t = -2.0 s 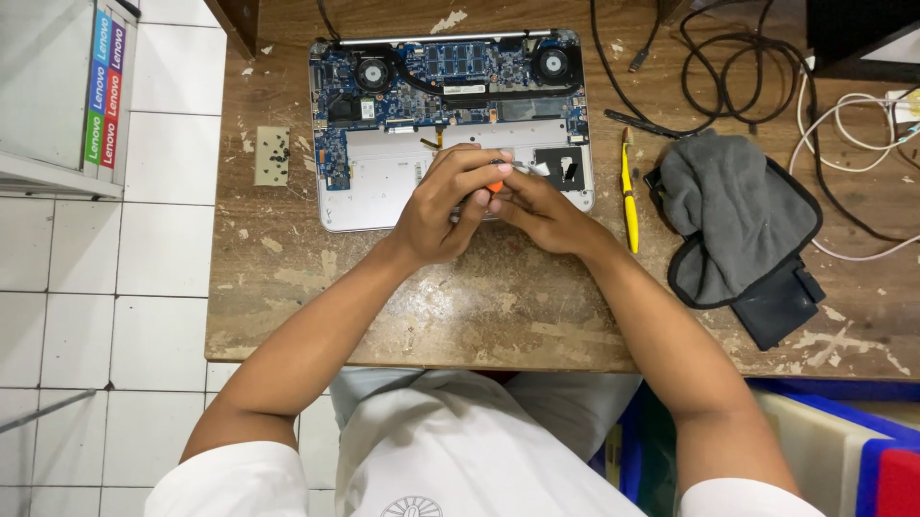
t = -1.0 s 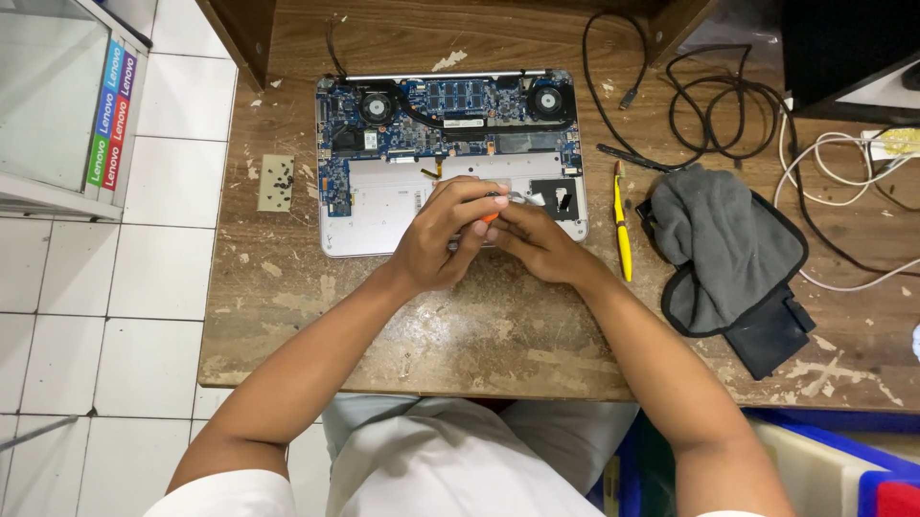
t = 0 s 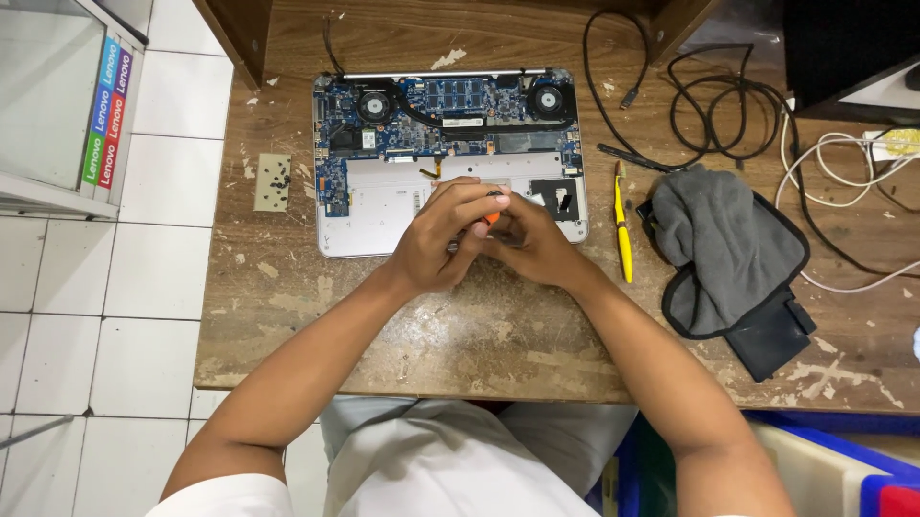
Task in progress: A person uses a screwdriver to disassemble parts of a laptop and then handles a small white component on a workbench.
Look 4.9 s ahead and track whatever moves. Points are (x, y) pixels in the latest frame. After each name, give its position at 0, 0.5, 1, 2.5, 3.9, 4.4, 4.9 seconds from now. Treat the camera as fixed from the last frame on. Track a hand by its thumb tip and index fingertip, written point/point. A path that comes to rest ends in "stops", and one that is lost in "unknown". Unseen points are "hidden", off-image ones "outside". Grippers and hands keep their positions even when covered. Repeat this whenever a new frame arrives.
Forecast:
orange and black screwdriver: (492, 217) (491, 219) (492, 229) (480, 229) stops
left hand: (484, 227)/(508, 198) (484, 227)/(508, 200) (485, 232)/(513, 214) (498, 231)/(500, 214) (484, 243)/(492, 223) (482, 239)/(493, 220) (504, 239)/(494, 219)
right hand: (478, 244)/(467, 209) (481, 241)/(469, 212) (479, 250)/(470, 228) (479, 254)/(459, 231) (487, 248)/(461, 237) (486, 248)/(466, 246) (475, 250)/(470, 235)

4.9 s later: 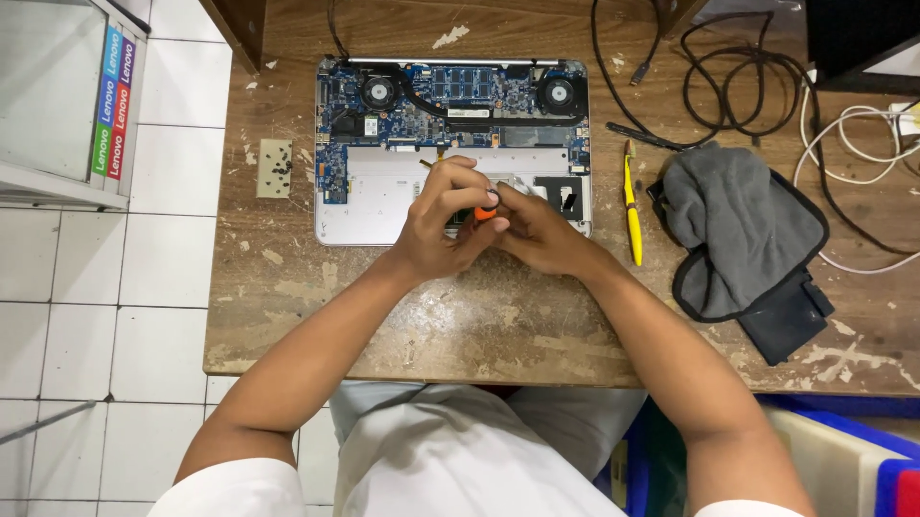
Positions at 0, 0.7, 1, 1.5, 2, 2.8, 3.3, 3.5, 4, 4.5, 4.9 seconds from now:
orange and black screwdriver: (484, 211) (486, 213) (485, 211) (485, 214) (484, 213) (483, 213) (427, 179) (426, 180) (417, 162) (422, 153) (447, 176)
silver-white touchpad: (463, 215) (463, 215) (463, 215) (463, 215) (463, 215) (463, 215) (463, 215) (463, 215) (467, 206) (472, 241) (476, 271)
thin black tweezers: hidden hidden hidden hidden hidden hidden hidden hidden (478, 225) (479, 209) (465, 243)
left hand: (509, 220)/(498, 200) (499, 228)/(496, 203) (499, 228)/(495, 203) (476, 223)/(498, 207) (475, 225)/(496, 205) (478, 226)/(496, 207) (418, 171)/(415, 142) (416, 169)/(417, 143) (405, 164)/(412, 142) (416, 155)/(429, 133) (467, 180)/(478, 150)
right hand: (479, 233)/(474, 218) (483, 235)/(459, 195) (481, 238)/(458, 194) (484, 241)/(464, 207) (486, 236)/(466, 205) (489, 235)/(467, 221) (472, 248)/(458, 212) (473, 246)/(462, 216) (475, 227)/(458, 218) (511, 213)/(490, 211) (477, 238)/(466, 238)

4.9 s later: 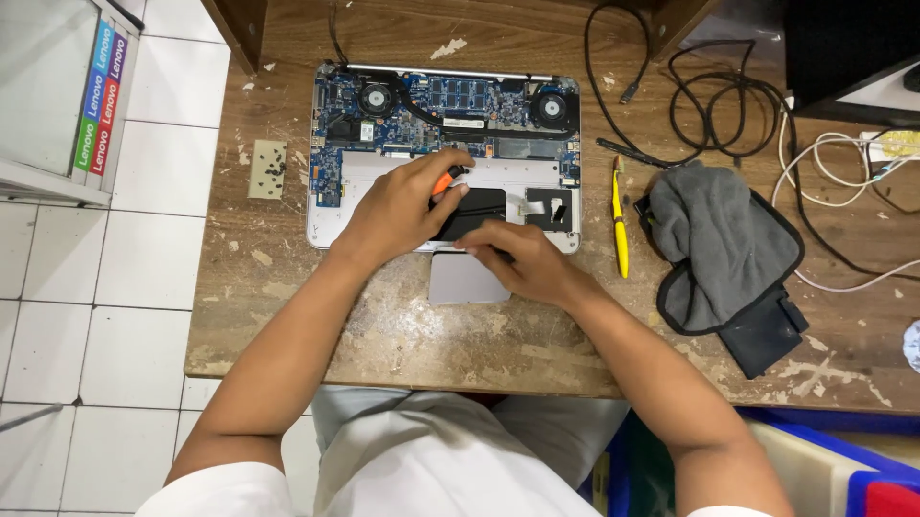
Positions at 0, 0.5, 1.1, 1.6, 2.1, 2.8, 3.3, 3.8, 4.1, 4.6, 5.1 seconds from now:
orange and black screwdriver: (441, 184) (437, 180) (433, 191) (431, 193) (444, 196) (428, 220) stops
opened silver laptop: (444, 158) (444, 148) (437, 110) (435, 107) (437, 106) stops
silver-white touchpad: (469, 277) (469, 269) (486, 235) (484, 241) (497, 253) (504, 253) (517, 247) (523, 235) (523, 229) (520, 218) (515, 219)
thin black tweezers: (457, 250) (454, 234) (486, 203) (498, 210) (517, 222) (517, 220) (523, 220) (528, 212) (532, 205) hidden hidden
left hand: (461, 188)/(473, 160) (455, 186)/(468, 157) (431, 222)/(451, 182) (432, 194)/(450, 161) (451, 202)/(467, 180) (470, 123)/(467, 106) unknown
right hand: (469, 246)/(459, 245) (472, 235)/(462, 235) (490, 199)/(478, 198) (485, 220)/(474, 202) (486, 228)/(481, 202) (487, 227)/(482, 211) (493, 225)/(488, 208) (497, 218)/(493, 201) (502, 212)/(499, 192) (507, 203)/(504, 184) (511, 199)/(509, 182)

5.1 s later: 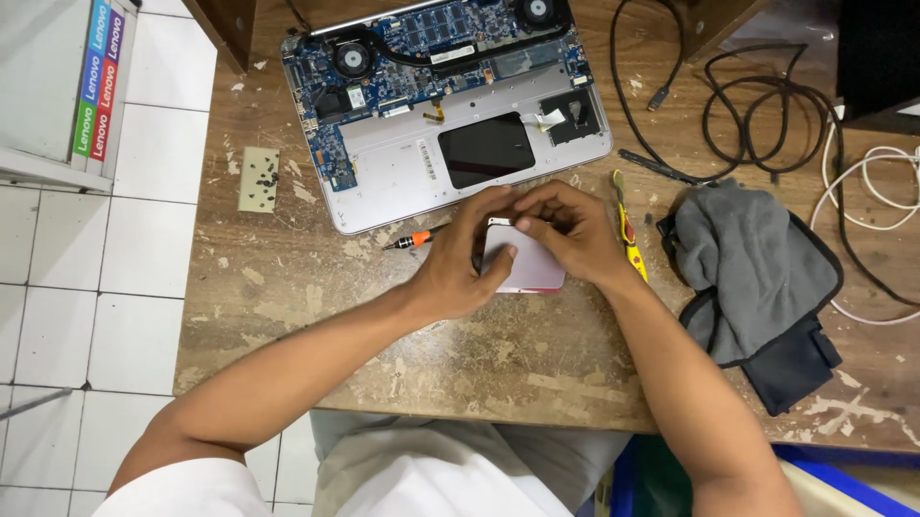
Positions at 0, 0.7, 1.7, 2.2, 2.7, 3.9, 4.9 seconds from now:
silver-white touchpad: (522, 257) (522, 259) (524, 268) (523, 264) (521, 265) (528, 280) (515, 260)
yellow toothbrush: (628, 230) (628, 230) (628, 230) (631, 246) (595, 244) (566, 271) (572, 254)
left hand: (507, 250)/(505, 189) (512, 264)/(521, 203) (524, 278)/(534, 209) (523, 270)/(525, 233) (519, 265)/(520, 250) (539, 282)/(530, 273) (522, 259)/(517, 244)
right hand: (519, 221)/(517, 202) (518, 225)/(516, 207) (515, 239)/(519, 227) (621, 229)/(638, 219) (599, 253)/(594, 252) (578, 275)/(602, 289) (580, 258)/(614, 274)

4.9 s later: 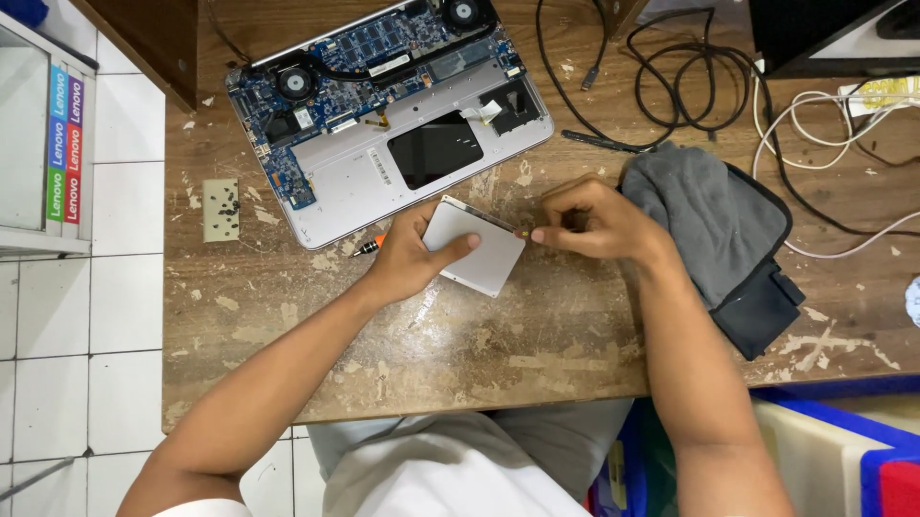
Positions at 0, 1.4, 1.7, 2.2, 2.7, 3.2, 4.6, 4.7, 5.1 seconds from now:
silver-white touchpad: (473, 247) (483, 277) (477, 269) (461, 255) (462, 257) (455, 254) (465, 279) (466, 277) (460, 266)
yellow toothbrush: (528, 234) (487, 210) (513, 193) (519, 218) (506, 224) (508, 219) (489, 243) (487, 239) (501, 228)
left hand: (478, 245)/(473, 232) (486, 275)/(476, 271) (493, 268)/(477, 240) (483, 248)/(474, 247) (484, 251)/(473, 257) (477, 242)/(466, 247) (489, 274)/(469, 285) (489, 272)/(469, 282) (482, 258)/(471, 263)
right hand: (534, 236)/(568, 246) (491, 215)/(516, 232) (518, 196)/(523, 204) (526, 216)/(536, 228) (513, 225)/(532, 238) (515, 219)/(536, 236) (498, 239)/(520, 251) (494, 239)/(516, 250) (512, 231)/(537, 241)

